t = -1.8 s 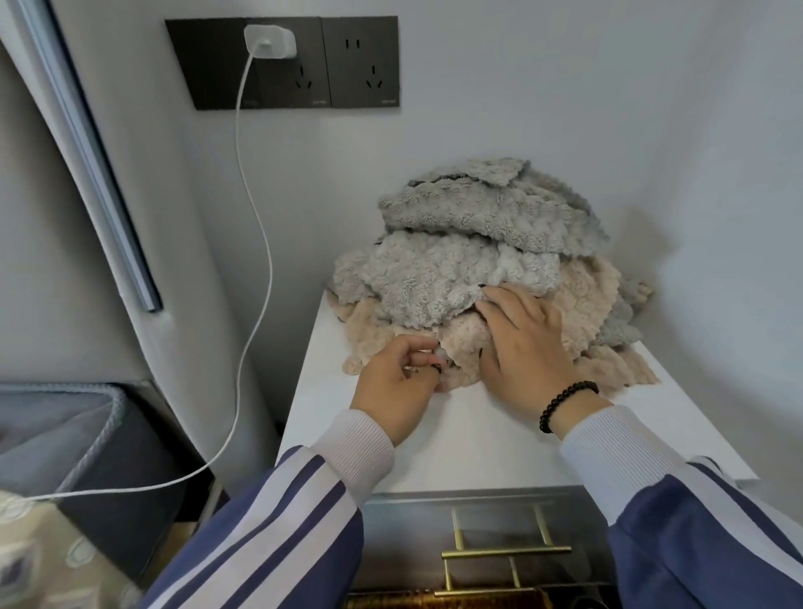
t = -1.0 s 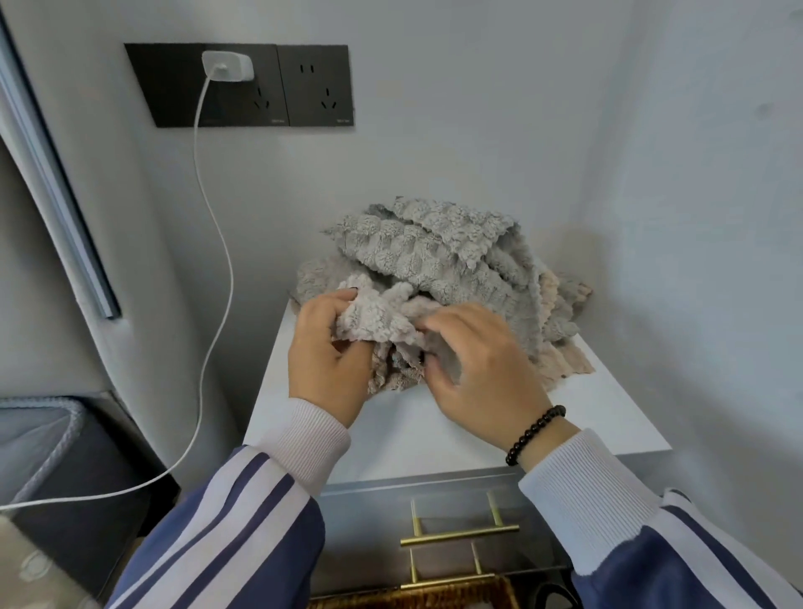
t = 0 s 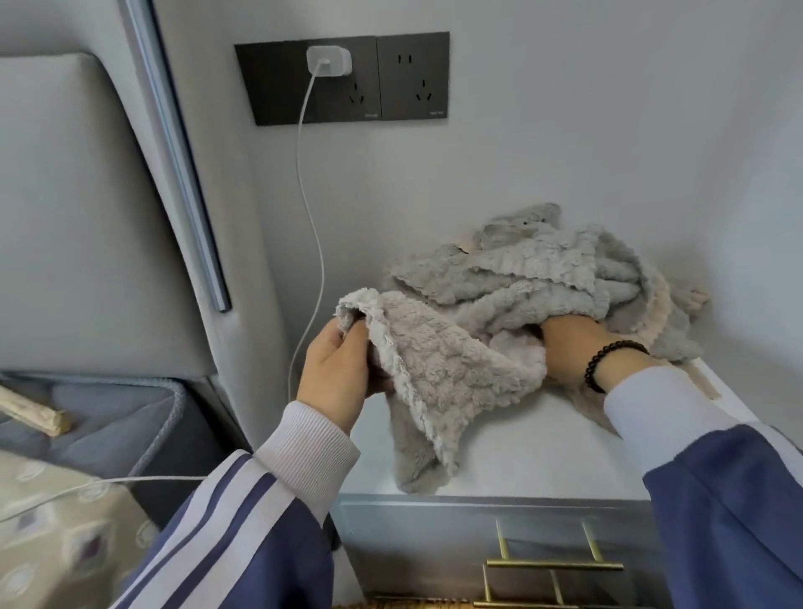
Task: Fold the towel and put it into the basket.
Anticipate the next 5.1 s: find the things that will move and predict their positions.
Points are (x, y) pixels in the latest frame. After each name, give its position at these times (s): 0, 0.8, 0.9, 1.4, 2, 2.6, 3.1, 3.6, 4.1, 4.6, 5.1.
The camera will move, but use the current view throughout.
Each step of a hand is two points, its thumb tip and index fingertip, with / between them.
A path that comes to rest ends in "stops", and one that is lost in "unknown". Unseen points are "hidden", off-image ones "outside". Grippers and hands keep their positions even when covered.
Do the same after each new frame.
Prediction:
light grey textured towel: (442, 377) (508, 376) (518, 380) (486, 430) (481, 401) (493, 423) (562, 470) (532, 321) (525, 454) (524, 527) (502, 470)
grey textured towel: (527, 291) (564, 360) stops
left hand: (373, 315)/(393, 321) (483, 352)/(475, 342) (485, 354)/(481, 364) (486, 387)/(478, 389) (470, 350)/(469, 349) (412, 411)/(409, 407) (397, 477)/(380, 442) (360, 207)/(365, 203) (372, 492)/(379, 502) (391, 561)/(371, 533) (387, 408)/(386, 419)
right hand: (522, 354)/(528, 339) (583, 363)/(600, 386) (642, 347)/(650, 373) (535, 383)/(509, 374) (548, 345)/(556, 360) (652, 358)/(647, 344) outside/(708, 403) (757, 162)/(740, 212) (692, 501)/(695, 505) (704, 576)/(699, 577) (633, 417)/(654, 446)

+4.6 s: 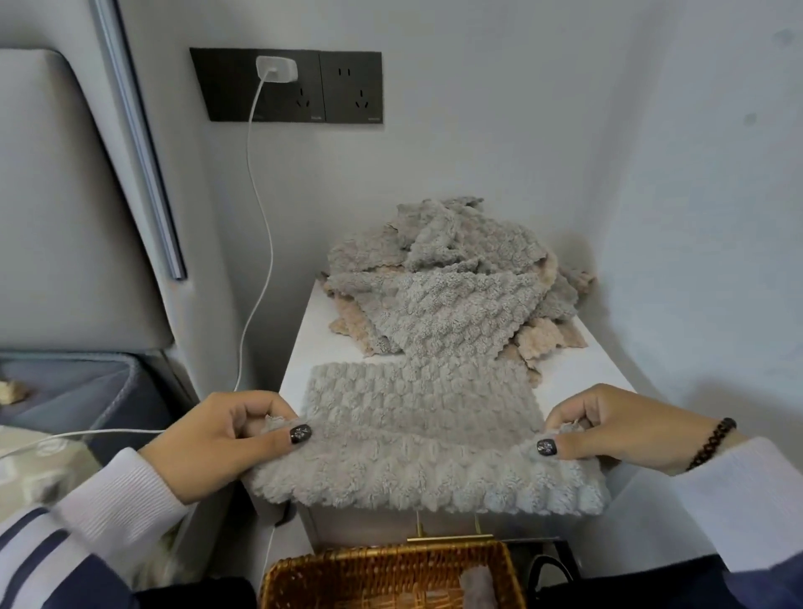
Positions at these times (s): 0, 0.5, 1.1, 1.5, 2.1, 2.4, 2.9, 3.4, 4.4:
light grey textured towel: (424, 437) (422, 412) (418, 408) (418, 407) (420, 404) (415, 401) (408, 404) (418, 404) (430, 368)
left hand: (312, 443)/(303, 443) (325, 363)/(324, 372) (331, 355)/(325, 356) (333, 354)/(324, 346) (406, 399)/(394, 384) (400, 405)/(390, 354) (370, 398)/(352, 357) (376, 482)/(391, 400) (315, 331)/(324, 323)
right hand: (538, 452)/(542, 460) (518, 362)/(533, 385) (507, 351)/(520, 365) (501, 349)/(511, 352) (445, 382)/(435, 347) (421, 398)/(421, 355) (443, 404)/(463, 347) (449, 481)/(427, 409) (532, 323)/(531, 309)

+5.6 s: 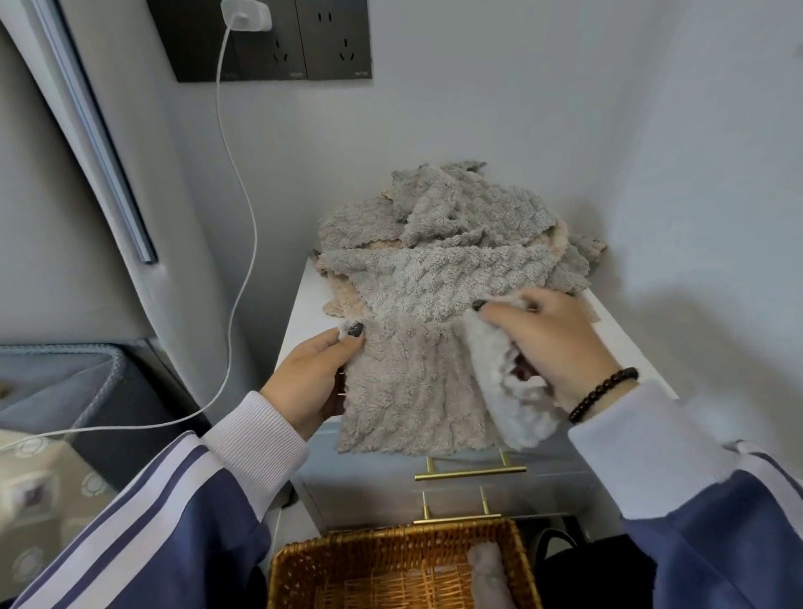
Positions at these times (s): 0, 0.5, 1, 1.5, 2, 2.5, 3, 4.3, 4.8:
light grey textured towel: (433, 383) (407, 422) (395, 405) (386, 444) (378, 377) (372, 353) (368, 342) (364, 397) (366, 394)
left hand: (359, 336)/(377, 344) (365, 344)/(394, 361) (365, 359)/(379, 351) (392, 424)/(388, 352) (371, 398)/(359, 360) (366, 380)/(361, 355) (353, 365)/(325, 319) (310, 506)/(356, 396) (315, 451)/(339, 395)
right hand: (474, 309)/(488, 329) (392, 342)/(400, 346) (419, 350)/(406, 318) (384, 389)/(402, 346) (397, 344)/(426, 311) (400, 330)/(423, 313) (396, 330)/(414, 321) (413, 477)/(391, 390) (420, 447)/(399, 384)

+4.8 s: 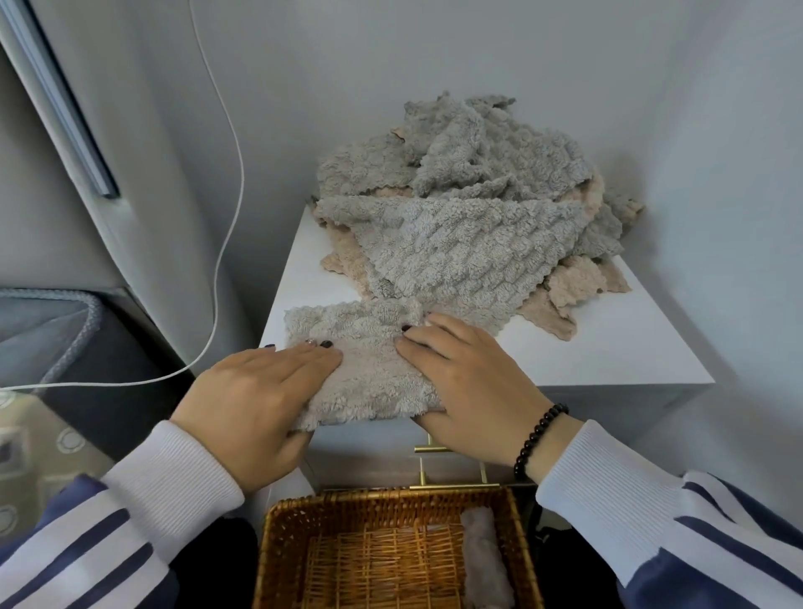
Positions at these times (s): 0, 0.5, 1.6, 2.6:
light grey textured towel: (366, 362) (363, 344) (357, 337) (375, 484)
left hand: (307, 422)/(335, 361) (319, 375)/(315, 363) (319, 344)/(344, 304) (341, 515)/(359, 448)
right hand: (424, 422)/(404, 351) (404, 355)/(422, 363) (392, 311)/(376, 313) (406, 513)/(398, 498)

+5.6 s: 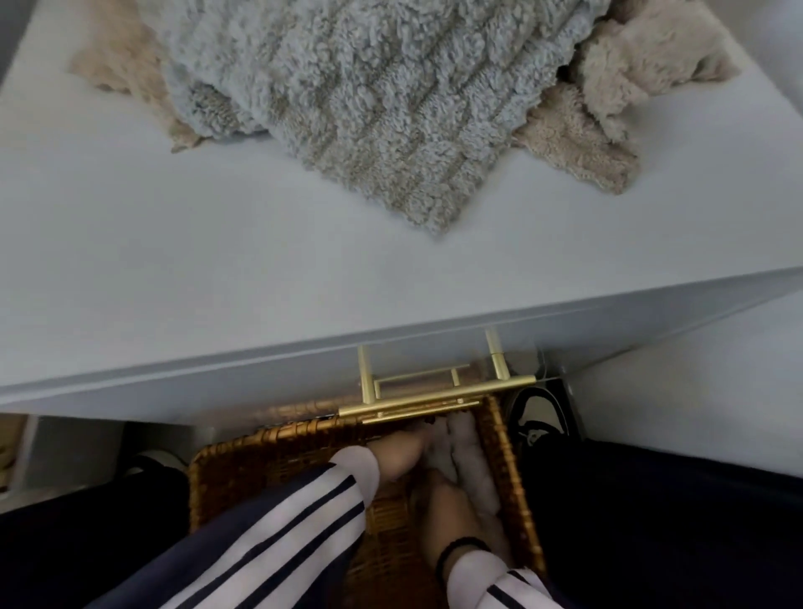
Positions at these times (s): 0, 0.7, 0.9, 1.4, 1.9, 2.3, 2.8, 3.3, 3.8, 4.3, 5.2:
grey textured towel: (401, 75) (401, 75) (401, 75) (401, 75) (377, 13) outside (492, 123) hidden (299, 218) (305, 93) (307, 165)
left hand: (431, 422)/(435, 444) (395, 424)/(390, 436) (359, 428)/(377, 441) (212, 323)/(272, 303) (233, 196)/(265, 165) (187, 124)/outside unknown
right hand: (416, 491)/(420, 475) (414, 473)/(408, 439) (394, 471)/(385, 423) (443, 337)/(424, 302) (370, 139)/(393, 136) unknown

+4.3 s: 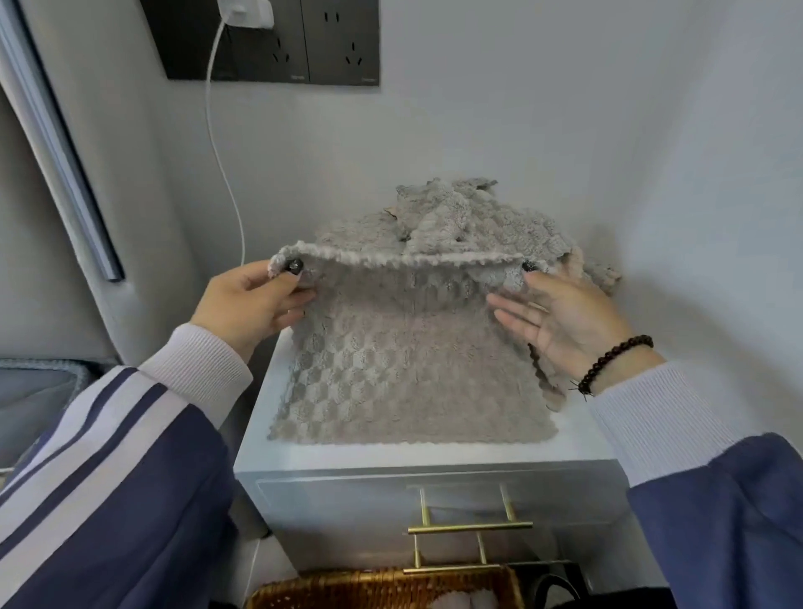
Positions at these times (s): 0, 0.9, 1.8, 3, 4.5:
grey textured towel: (414, 352) (407, 381) (393, 384) (411, 416) (410, 424)
left hand: (300, 272)/(307, 266) (305, 390)/(312, 359) (316, 359)/(305, 328) (314, 539)/(361, 435) (432, 500)/(437, 441)
right hand: (514, 273)/(530, 268) (518, 395)/(505, 378) (467, 356)/(468, 336) (427, 463)/(395, 397) (522, 422)/(537, 390)

